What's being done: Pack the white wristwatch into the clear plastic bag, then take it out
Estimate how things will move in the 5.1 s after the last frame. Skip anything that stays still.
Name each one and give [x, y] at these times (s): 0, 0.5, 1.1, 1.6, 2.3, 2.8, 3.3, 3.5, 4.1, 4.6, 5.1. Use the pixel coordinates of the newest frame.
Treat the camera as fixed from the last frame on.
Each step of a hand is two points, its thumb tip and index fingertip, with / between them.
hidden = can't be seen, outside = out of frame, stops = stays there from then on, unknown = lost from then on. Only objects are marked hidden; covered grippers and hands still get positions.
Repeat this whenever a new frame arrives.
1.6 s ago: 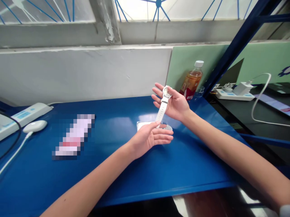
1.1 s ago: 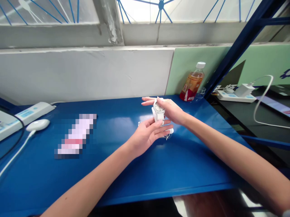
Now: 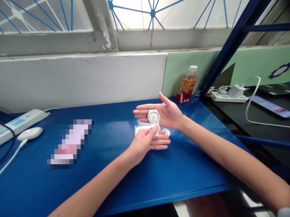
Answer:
white wristwatch: [154, 119] [154, 119] [152, 116] [156, 122] [162, 122] [167, 123] [160, 129] [160, 129] [157, 130] hidden hidden
left hand: [160, 125]/[165, 134] [160, 124]/[164, 131] [158, 124]/[161, 129] [154, 129]/[154, 121] [155, 144]/[152, 126] [153, 139]/[149, 128] [153, 139]/[150, 127] [153, 140]/[149, 127] [153, 139]/[150, 125] [154, 139]/[151, 126] [153, 139]/[150, 124]
right hand: [158, 92]/[140, 108] [162, 90]/[139, 108] [159, 90]/[140, 107] [163, 115]/[156, 116] [169, 117]/[165, 118] [174, 118]/[170, 119] [165, 129]/[162, 122] [167, 127]/[164, 125] [168, 128]/[161, 122] [166, 138]/[156, 122] [170, 125]/[164, 122]

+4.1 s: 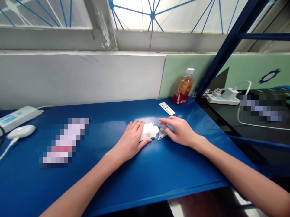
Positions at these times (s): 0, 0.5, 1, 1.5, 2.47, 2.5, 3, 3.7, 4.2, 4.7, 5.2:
white wristwatch: [154, 130] hidden hidden hidden hidden hidden hidden [157, 130] [160, 130] [155, 133] [154, 132]
clear plastic bag with white insert and round tag: [149, 131] [148, 132] [150, 133] [150, 132] [149, 132] [149, 132] [149, 133] [153, 131] [160, 136] [157, 139] [154, 136]
left hand: [151, 139]/[147, 125] [151, 139]/[148, 126] [151, 138]/[147, 124] [151, 139]/[147, 125] [151, 138]/[147, 125] [151, 138]/[147, 125] [152, 140]/[147, 125] [145, 135]/[150, 120] [154, 142]/[150, 116] [152, 152]/[153, 123] [151, 151]/[146, 123]
right hand: [165, 128]/[158, 122] [163, 137]/[153, 122] [167, 125]/[161, 122] [159, 137]/[152, 130] [155, 147]/[151, 130] [155, 147]/[151, 130] [163, 126]/[157, 121] [167, 127]/[163, 126] [163, 119]/[161, 121] [162, 129]/[157, 120] [163, 149]/[157, 120]

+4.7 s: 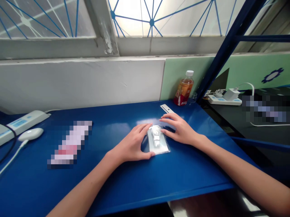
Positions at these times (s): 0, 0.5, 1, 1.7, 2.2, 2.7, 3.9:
clear plastic bag with white insert and round tag: [158, 140] [156, 138] [155, 138] [155, 137] [155, 137] [155, 138] [152, 133]
left hand: [153, 154]/[154, 124] [152, 152]/[148, 125] [152, 152]/[146, 125] [152, 153]/[146, 124] [153, 154]/[146, 124] [153, 154]/[145, 124] [149, 147]/[146, 126]
right hand: [163, 130]/[158, 121] [165, 150]/[158, 122] [164, 150]/[158, 124] [165, 151]/[158, 122] [164, 151]/[158, 122] [164, 151]/[158, 121] [164, 135]/[157, 120]

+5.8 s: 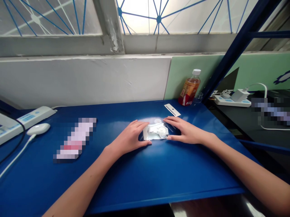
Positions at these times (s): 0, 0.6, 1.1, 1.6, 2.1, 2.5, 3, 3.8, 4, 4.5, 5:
left hand: [151, 144]/[151, 125] [149, 132]/[153, 125] [153, 144]/[154, 126] [151, 148]/[149, 125] [151, 147]/[147, 126] [154, 145]/[150, 125] [154, 146]/[150, 126] [155, 147]/[150, 130] [152, 147]/[150, 130] [152, 142]/[148, 124] [151, 142]/[150, 125]
right hand: [168, 139]/[163, 121] [171, 128]/[166, 127] [168, 127]/[164, 124] [168, 144]/[161, 123] [168, 144]/[162, 123] [166, 142]/[161, 122] [165, 132]/[158, 125] [167, 131]/[157, 126] [168, 133]/[158, 126] [169, 131]/[164, 129] [166, 136]/[161, 129]

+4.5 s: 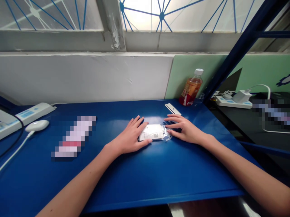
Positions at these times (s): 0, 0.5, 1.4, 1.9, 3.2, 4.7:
white wristwatch: hidden hidden [165, 128] [168, 128] [181, 121] [155, 120]
clear plastic bag with white insert and round tag: [153, 132] [153, 132] [153, 130] [152, 130] [152, 131] [144, 127]
left hand: [151, 141]/[148, 123] [151, 141]/[150, 125] [150, 138]/[150, 123] [150, 138]/[149, 121] [152, 139]/[149, 122] [160, 124]/[170, 128]
right hand: [169, 131]/[164, 129] [166, 136]/[161, 129] [168, 133]/[164, 127] [170, 134]/[165, 125] [182, 109]/[180, 117] [152, 103]/[140, 107]

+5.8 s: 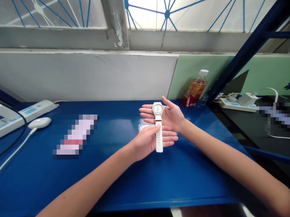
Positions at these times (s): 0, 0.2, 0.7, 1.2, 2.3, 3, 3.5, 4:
white wristwatch: [158, 120] [158, 120] [158, 120] [161, 117] [159, 121] [158, 122] [159, 120] [167, 103]
left hand: [162, 125]/[172, 130] [162, 126]/[171, 131] [161, 127]/[170, 131] [164, 121]/[167, 124] [164, 129]/[171, 131] [161, 133]/[170, 131] [160, 130]/[169, 132] [146, 112]/[165, 120]
right hand: [161, 97]/[143, 107] [161, 97]/[143, 108] [158, 105]/[142, 108] [161, 97]/[155, 100] [159, 99]/[145, 108] [162, 98]/[145, 107] [160, 103]/[149, 104] [178, 88]/[172, 93]

